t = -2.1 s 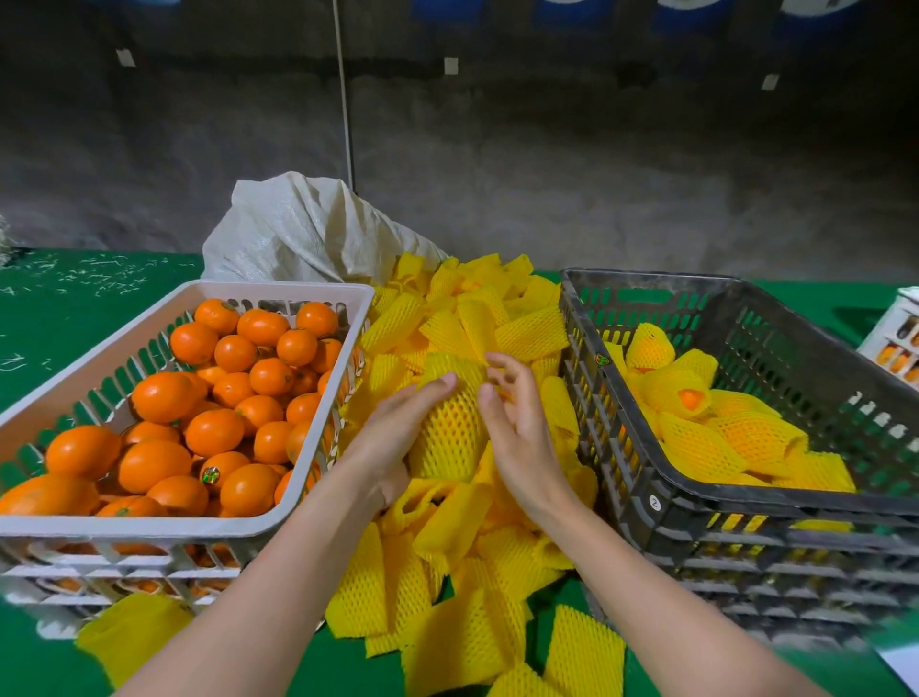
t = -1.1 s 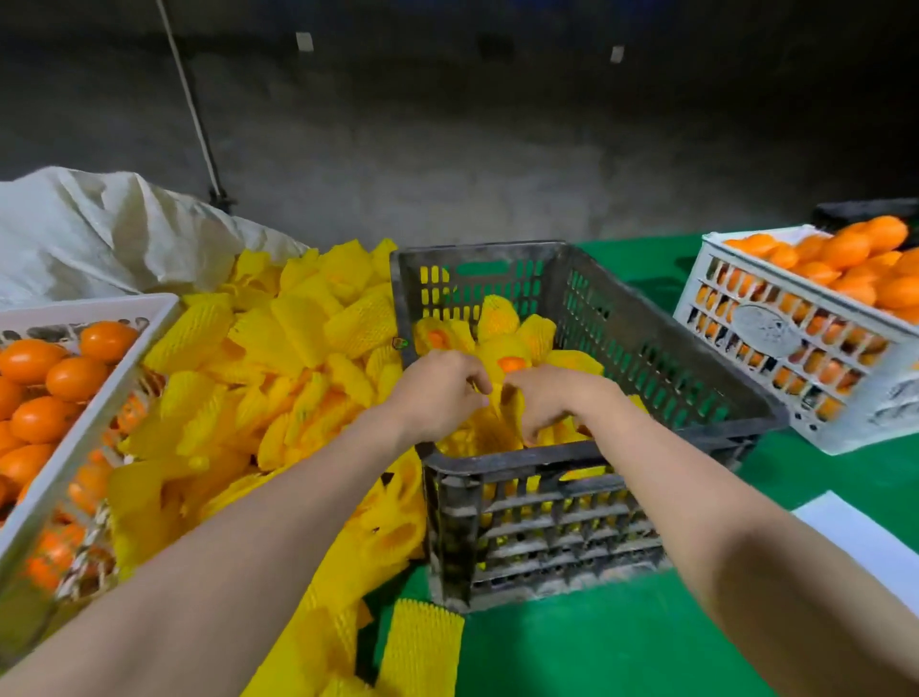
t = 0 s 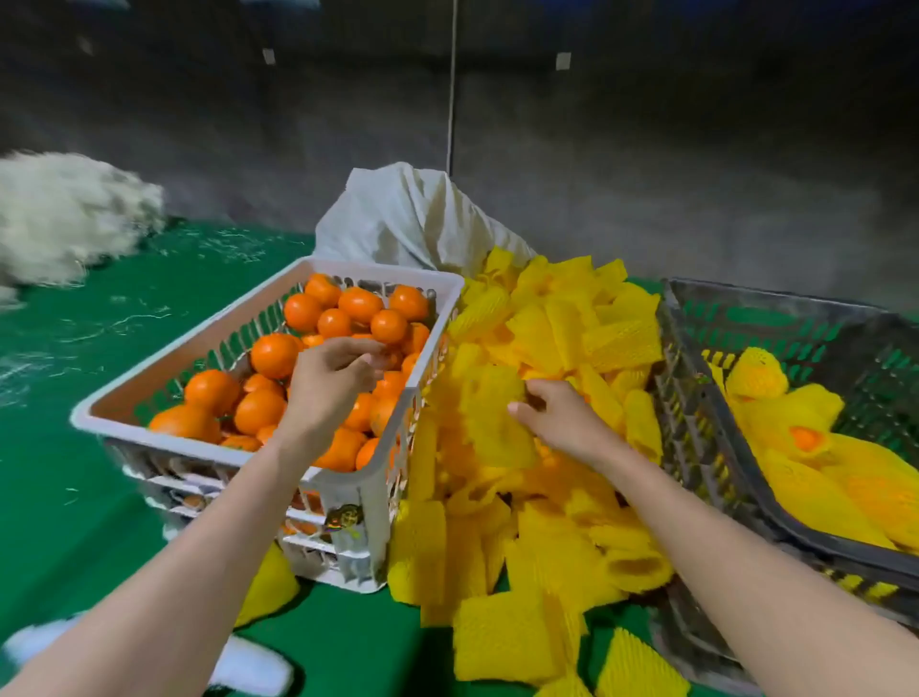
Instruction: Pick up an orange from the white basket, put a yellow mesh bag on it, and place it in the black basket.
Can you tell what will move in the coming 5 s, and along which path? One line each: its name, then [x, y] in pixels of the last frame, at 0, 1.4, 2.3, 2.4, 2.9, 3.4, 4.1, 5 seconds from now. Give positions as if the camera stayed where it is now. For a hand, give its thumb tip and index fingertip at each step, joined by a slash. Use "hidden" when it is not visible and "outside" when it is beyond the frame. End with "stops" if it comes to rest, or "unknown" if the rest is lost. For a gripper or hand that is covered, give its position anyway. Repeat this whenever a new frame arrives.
orange: hidden [289, 341] [390, 340] [408, 350] [512, 382] [506, 419] [534, 418] [539, 449]
yellow mesh sleeve: [497, 417] [292, 404] [401, 411] [435, 410] [515, 409] [517, 421] [540, 420] [540, 445]
left hand: [372, 351]/[383, 346] [297, 353]/[299, 324] [397, 343]/[424, 315] [432, 346]/[450, 328] [493, 355]/[540, 364] [470, 367]/[513, 372] [484, 362]/[482, 425] [557, 407]/[563, 420]
right hand: [509, 406]/[509, 413] [317, 383]/[328, 372] [423, 376]/[414, 374] [457, 370]/[453, 369] [549, 361]/[546, 397] [532, 388]/[514, 404] [557, 390]/[521, 384] [572, 398]/[569, 411]

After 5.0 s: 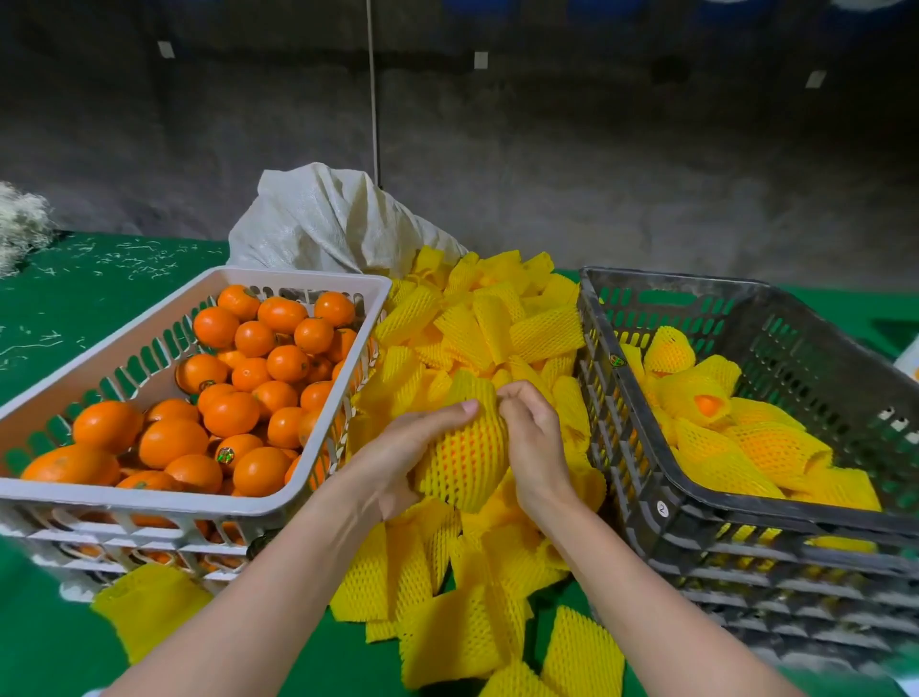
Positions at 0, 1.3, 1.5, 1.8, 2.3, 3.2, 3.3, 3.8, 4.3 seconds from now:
orange: [462, 448] [743, 383] [738, 389] [734, 387] [727, 384] stops
yellow mesh sleeve: [462, 444] [740, 380] [735, 384] [732, 383] stops
yellow mesh sleeve: hidden hidden hidden hidden [543, 470] [400, 410] [382, 403] [236, 442] [236, 438]
left hand: [477, 405]/[488, 416] [736, 440]/[709, 436] [734, 431]/[713, 428] [643, 358]/[664, 358] [420, 388]/[434, 389] [386, 402]/[379, 382] [355, 395]/[359, 376] [182, 342]/[192, 349] [242, 400]/[240, 374]
right hand: [493, 393]/[491, 406] [718, 410]/[730, 353] [718, 417]/[716, 357] [682, 337]/[671, 314] [548, 507]/[534, 469] [389, 410]/[421, 395] [359, 388]/[393, 382] [256, 395]/[252, 379] [256, 391]/[270, 381]

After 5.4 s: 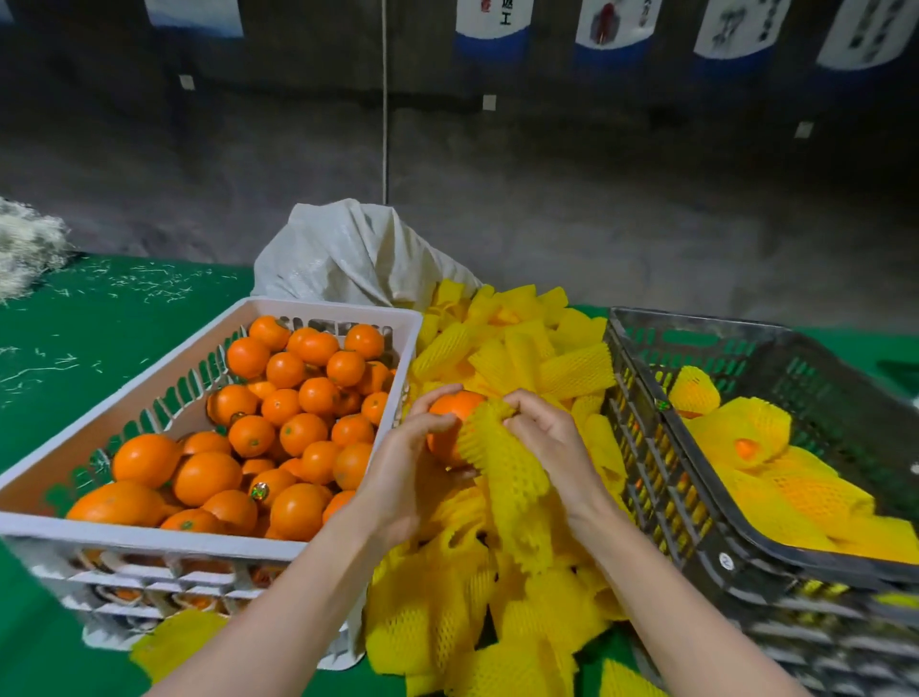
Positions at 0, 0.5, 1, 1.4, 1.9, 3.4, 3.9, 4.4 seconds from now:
orange: [455, 427] [516, 420] [540, 455] [528, 447] [545, 464] [595, 427] [893, 398] [830, 445]
yellow mesh sleeve: [513, 479] [530, 476] [543, 468] [538, 451] [546, 466] [588, 418] [883, 387] [820, 436]
left hand: [467, 424]/[476, 387] [533, 417]/[494, 389] [483, 406]/[515, 412] [489, 392]/[516, 403] [491, 400]/[476, 460] [516, 371]/[543, 383] [748, 412]/[751, 417] [774, 462]/[753, 468]
right hand: [495, 421]/[490, 427] [551, 420]/[542, 422] [561, 401]/[560, 416] [544, 407]/[538, 431] [555, 411]/[508, 426] [528, 425]/[561, 372] [790, 391]/[843, 362] [783, 468]/[789, 405]

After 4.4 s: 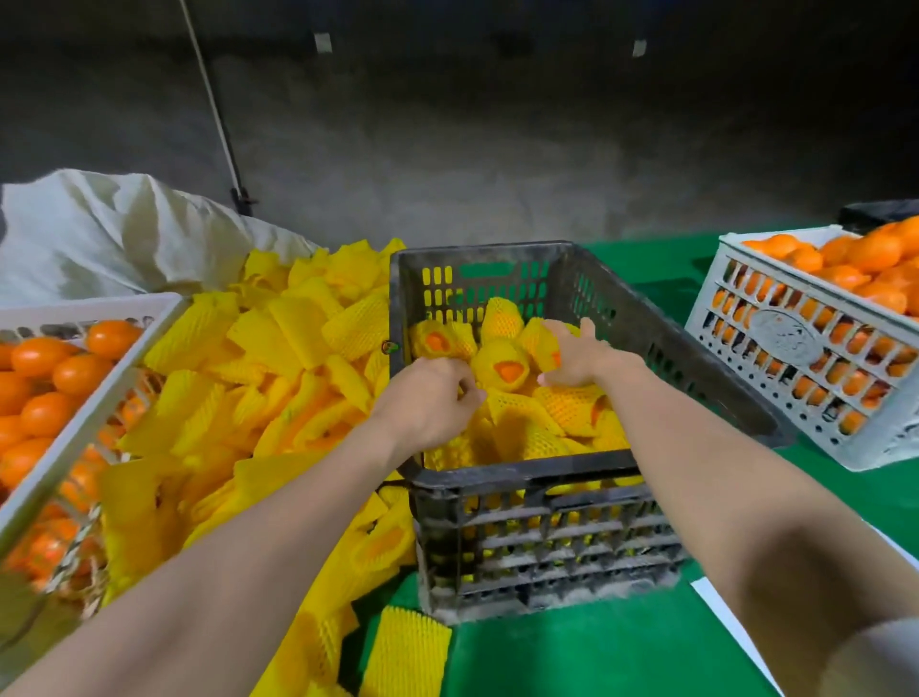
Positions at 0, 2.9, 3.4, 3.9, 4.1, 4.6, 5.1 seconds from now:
orange: hidden [11, 400] outside [101, 421] [146, 414] [133, 412] [136, 439]
yellow mesh sleeve: hidden outside outside [188, 456] [176, 488] [149, 459] [148, 442]
left hand: [483, 383]/[472, 393] outside/[17, 375] outside/[18, 382] [71, 399]/[135, 388] [126, 390]/[166, 383] [97, 392]/[179, 384] [68, 385]/[147, 383]
right hand: [539, 382]/[546, 320] outside outside [181, 395]/[169, 398] [170, 425]/[138, 423] [161, 392]/[183, 403] [183, 354]/[189, 383]

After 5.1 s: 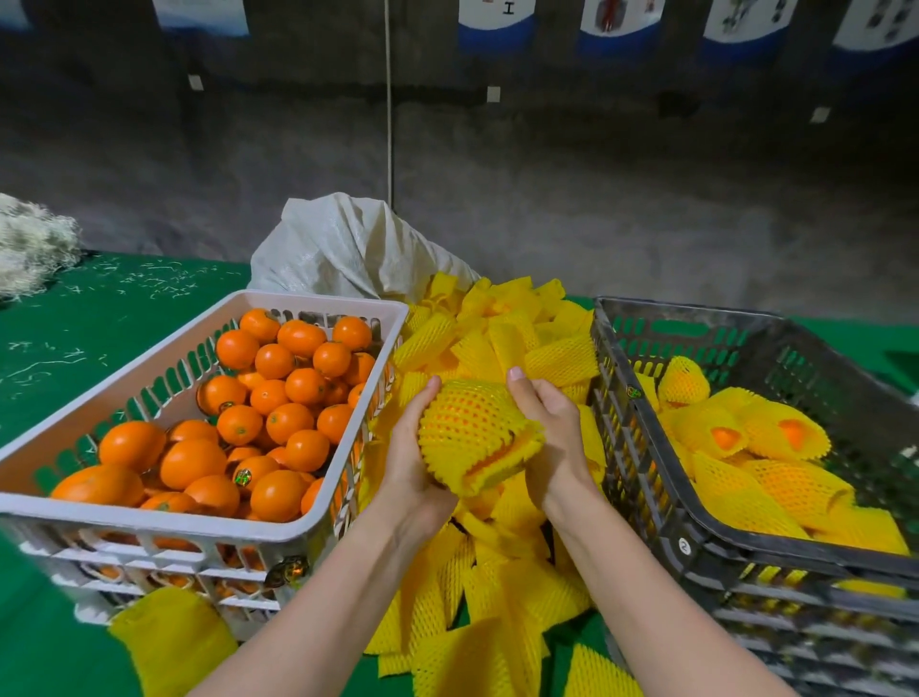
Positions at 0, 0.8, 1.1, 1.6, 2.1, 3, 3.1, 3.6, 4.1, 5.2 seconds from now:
orange: [470, 431] [478, 435] [490, 433] [479, 442] [486, 451] [673, 365] [732, 341] [684, 374] hidden [668, 383]
yellow mesh sleeve: [478, 435] [484, 436] [495, 434] [480, 441] [486, 449] [685, 359] [742, 332] [686, 370] hidden [670, 378]
left hand: [449, 378]/[484, 387] [420, 373]/[421, 437] [443, 375]/[461, 424] [440, 361]/[450, 407] [484, 397]/[507, 418] [549, 348]/[579, 361] [623, 356]/[646, 368] [708, 426]/[697, 443] [686, 401]/[697, 403] [241, 388]/[252, 387]
right hand: [509, 368]/[505, 392] [501, 390]/[469, 392] [512, 390]/[491, 400] [490, 385]/[450, 400] [511, 402]/[497, 409] [626, 374]/[675, 321] [685, 346]/[738, 304] [673, 399]/[678, 349] [641, 332]/[642, 319] [314, 392]/[333, 403]

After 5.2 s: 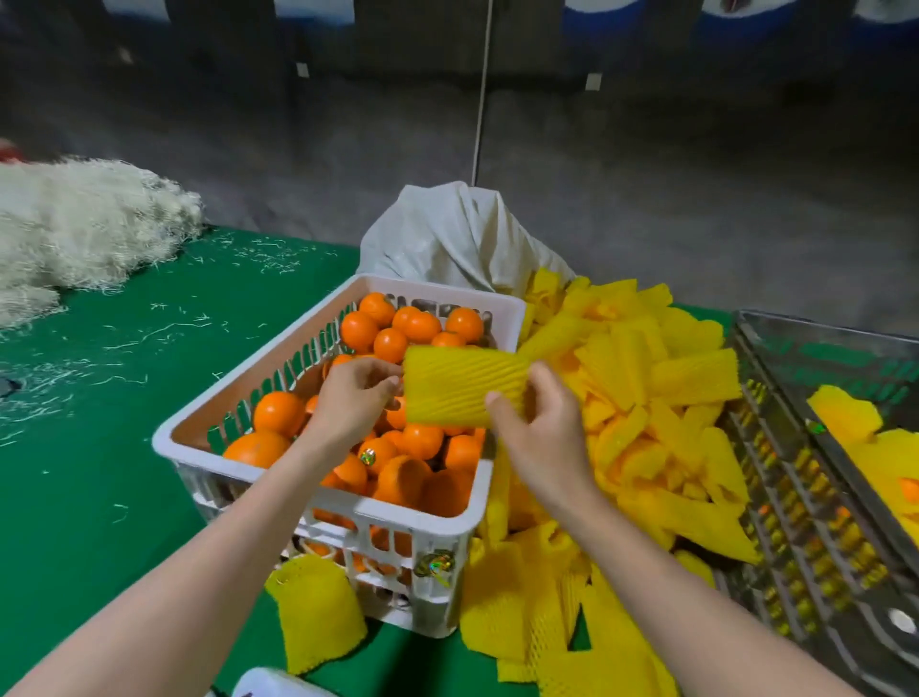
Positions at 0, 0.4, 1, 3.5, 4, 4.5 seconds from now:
large orange: [257, 450] [265, 454] [380, 369] [674, 453] [693, 472] [695, 481]
yellow mesh sleeve: [465, 385] [392, 441] [459, 435] [661, 449] [676, 470] [678, 468]
left hand: [394, 374]/[404, 374] [306, 476]/[284, 463] [373, 334]/[402, 349] [593, 364]/[619, 403] [626, 389]/[635, 439] [673, 406]/[686, 447]
right hand: [487, 390]/[505, 403] [398, 451]/[419, 452] [486, 402]/[488, 388] [701, 386]/[660, 400] [694, 424]/[638, 420] [710, 420]/[692, 423]

